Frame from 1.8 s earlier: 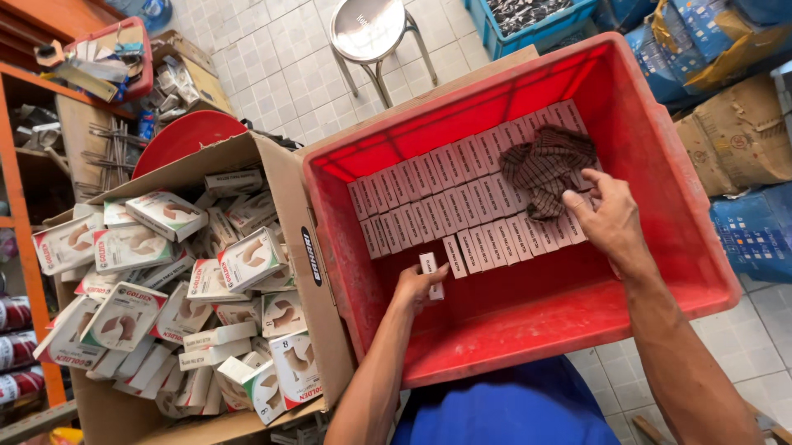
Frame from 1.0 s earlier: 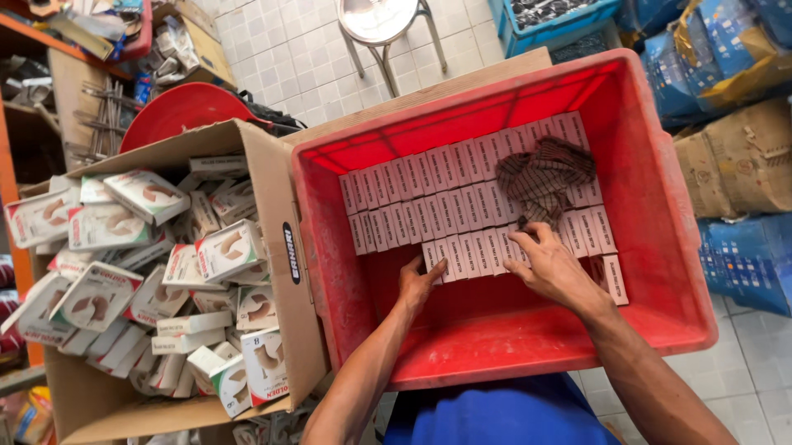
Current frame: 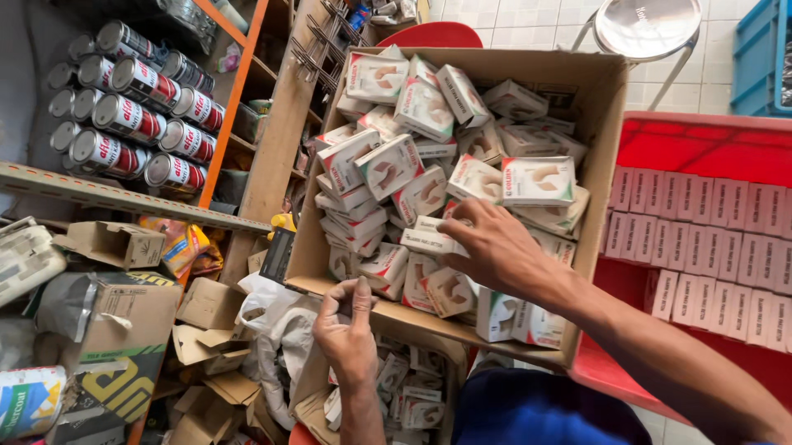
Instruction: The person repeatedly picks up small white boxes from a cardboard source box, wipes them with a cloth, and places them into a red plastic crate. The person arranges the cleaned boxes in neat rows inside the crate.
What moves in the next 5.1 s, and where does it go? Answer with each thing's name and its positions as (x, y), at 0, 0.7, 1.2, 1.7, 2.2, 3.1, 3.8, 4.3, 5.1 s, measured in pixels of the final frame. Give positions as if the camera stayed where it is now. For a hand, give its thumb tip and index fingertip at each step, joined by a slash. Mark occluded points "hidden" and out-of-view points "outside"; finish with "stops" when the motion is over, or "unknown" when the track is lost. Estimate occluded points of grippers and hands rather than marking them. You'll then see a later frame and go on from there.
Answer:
small white box: (443, 227) (487, 280) (672, 305) (741, 278) outside outside outside outside outside
left hand: (365, 292)/(367, 297) (471, 320)/(443, 237) (643, 289)/(693, 282) (721, 279)/(757, 249) outside outside outside outside (772, 420)/outside
right hand: (447, 269)/(447, 237) (540, 290)/(546, 271) outside outside outside outside outside outside outside

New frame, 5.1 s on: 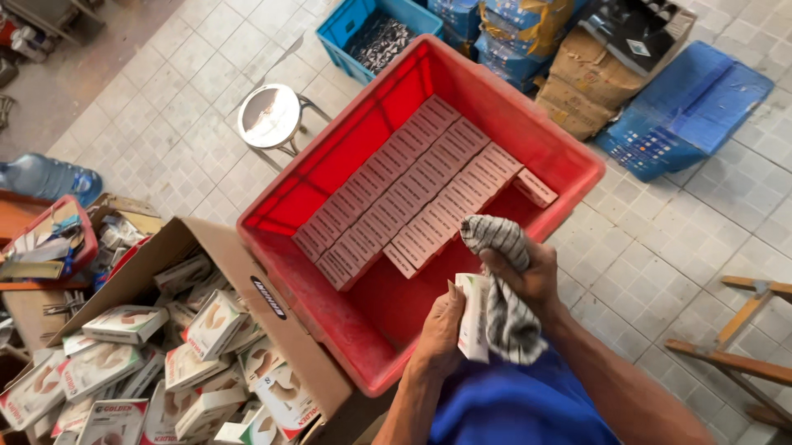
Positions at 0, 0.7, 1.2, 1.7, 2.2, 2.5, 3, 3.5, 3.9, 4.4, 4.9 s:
checkered cloth: (505, 282) (446, 145) (443, 146) (443, 146) (443, 146) (443, 146) (443, 146) (435, 145) (400, 207) (439, 256) (521, 259)
small white box: (471, 316) (397, 286) (390, 286) (394, 278) (392, 272) stops
small white box: (210, 412) (210, 412) (210, 412) (210, 412) (210, 412) (210, 412) (203, 393) (359, 309) (396, 266) hidden hidden
left hand: (454, 289)/(486, 307) (403, 285)/(394, 280) (396, 271)/(383, 288) (393, 268)/(389, 278) (345, 317)/(364, 335) outside outside (326, 319)/(352, 281) (366, 281)/(392, 246) (432, 271)/(452, 247) (513, 280)/(513, 253)
right hand: (488, 261)/(490, 260) (435, 139)/(448, 114) (436, 163)/(440, 130) (433, 200)/(426, 172) (347, 243)/(367, 242) (235, 397)/(218, 390) (237, 380)/(225, 363) (416, 175)/(412, 135) (409, 215)/(400, 185) (455, 279)/(441, 245) (527, 265)/(521, 248)

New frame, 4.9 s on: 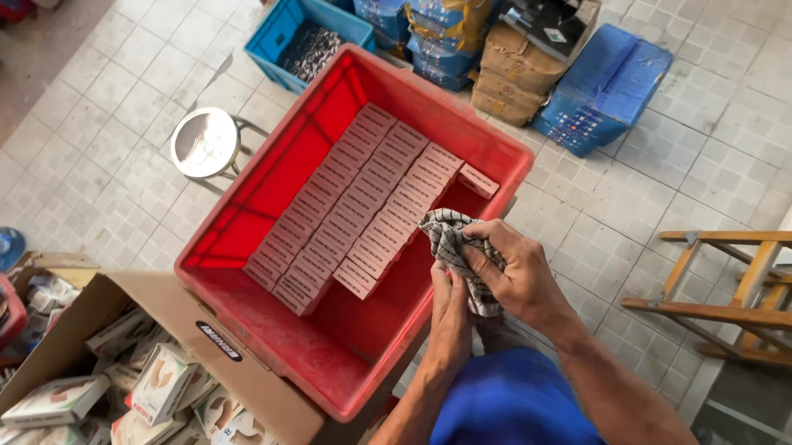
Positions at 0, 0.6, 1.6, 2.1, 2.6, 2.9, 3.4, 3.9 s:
checkered cloth: (464, 253) (524, 242) (538, 253) (555, 243) (549, 299) (567, 282) (535, 240) (485, 251)
small white box: hidden (526, 285) (554, 236) (559, 289) (518, 261) (532, 275) (536, 301) (460, 301)
left hand: (455, 276)/(455, 249) (520, 271)/(514, 259) (538, 294)/(538, 224) (571, 319)/(507, 247) (496, 255)/(492, 235) (512, 268)/(512, 251) (520, 304)/(547, 298) (449, 293)/(463, 277)
right hand: (464, 259)/(457, 244) (536, 278)/(538, 249) (537, 272)/(545, 233) (557, 268)/(542, 251) (547, 326)/(551, 281) (581, 280)/(582, 263) (541, 264)/(538, 241) (478, 292)/(480, 270)

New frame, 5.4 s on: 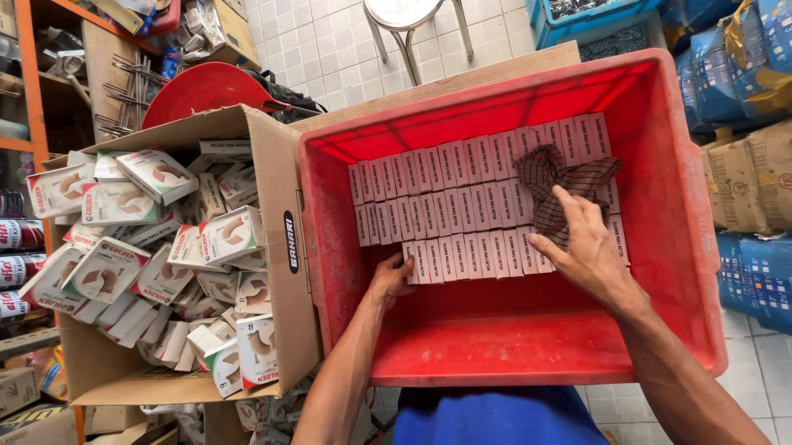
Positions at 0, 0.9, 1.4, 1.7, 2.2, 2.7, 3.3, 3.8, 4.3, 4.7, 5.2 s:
checkered cloth: (563, 188) (563, 188) (563, 188) (563, 188) (563, 188) (553, 202) (575, 328) (625, 378) outside outside outside
small white box: (105, 269) (105, 269) (131, 258) (143, 253) (174, 336) (362, 320) (542, 365) (569, 406) outside (499, 383) (512, 391)
left hand: (416, 259)/(410, 254) (199, 375)/(214, 398) (117, 403)/(146, 414) (120, 398)/(147, 408) (150, 391)/(155, 343) (328, 330)/(343, 315) (548, 355)/(551, 324) (562, 400)/(593, 367) outside/(573, 394) (511, 402)/(546, 414) (510, 402)/(537, 361)
right hand: (529, 240)/(557, 194) (299, 269)/(319, 277) (79, 307)/(45, 306) (150, 313)/(127, 273) (150, 395)/(152, 366) (542, 213)/(551, 174) (573, 334)/(585, 296) (583, 394)/(605, 369) outside outside/(551, 437) outside

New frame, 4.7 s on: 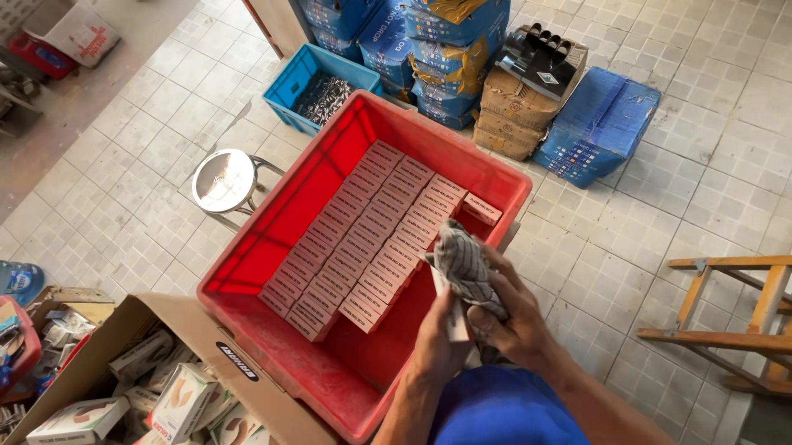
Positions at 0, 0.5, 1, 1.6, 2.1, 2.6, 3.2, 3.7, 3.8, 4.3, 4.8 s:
checkered cloth: (468, 269) (505, 277) (540, 289) (675, 210) (709, 193) (611, 192) (620, 176) (603, 171) (584, 181) (510, 251) (507, 234)
small white box: (450, 303) (457, 297) (504, 237) (667, 246) (701, 206) (589, 176) (597, 184) (585, 225) (569, 221) (495, 209) hidden
left hand: (456, 295)/(484, 284) (446, 288)/(443, 258) (482, 242)/(476, 224) (623, 232)/(628, 231) (691, 240)/(664, 207) (578, 205)/(593, 202) (576, 184)/(573, 151) (591, 210)/(600, 215) (575, 208)/(580, 196) (464, 220)/(498, 206) (541, 264)/(512, 223)
right hand: (474, 312)/(470, 271) (490, 335)/(484, 294) (553, 314)/(544, 296) (674, 287)/(640, 235) (676, 226)/(686, 221) (585, 229)/(594, 192) (617, 201)/(598, 200) (581, 196)/(584, 190) (576, 217)/(575, 196) (538, 258)/(536, 224) (545, 238)/(512, 227)

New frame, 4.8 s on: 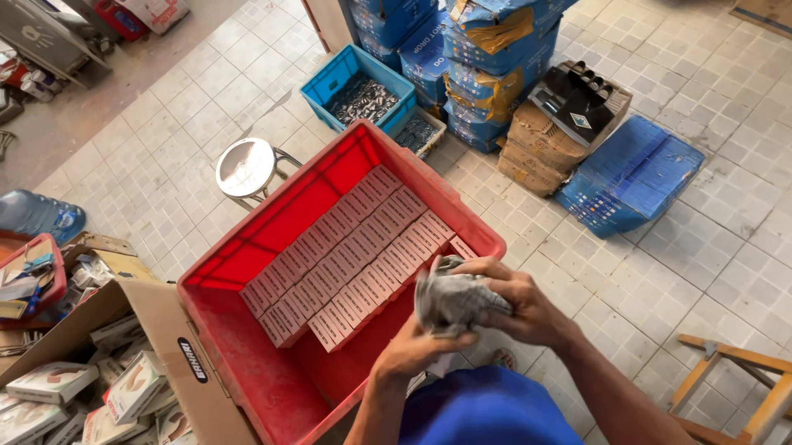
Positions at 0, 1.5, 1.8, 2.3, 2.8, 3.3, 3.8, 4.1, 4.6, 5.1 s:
checkered cloth: (455, 300) (406, 220) (406, 220) (406, 220) (406, 220) (406, 220) (406, 220) (406, 220) (397, 222) (345, 290)
small white box: hidden outside outside outside outside outside outside (286, 320) (337, 330) (331, 296)
left hand: (472, 343)/(464, 290) (325, 333)/(312, 344) (325, 331)/(312, 341) (190, 402)/(212, 410) outside outside outside (276, 377)/(263, 346) (292, 336)/(330, 304) (331, 292)/(348, 278)
right hand: (479, 320)/(457, 298) (399, 267)/(403, 247) (402, 283)/(401, 264) (312, 293)/(332, 293) outside (181, 426)/(180, 422) (228, 388)/(221, 379) (301, 320)/(296, 293) (391, 234)/(383, 203) (335, 305)/(318, 286)

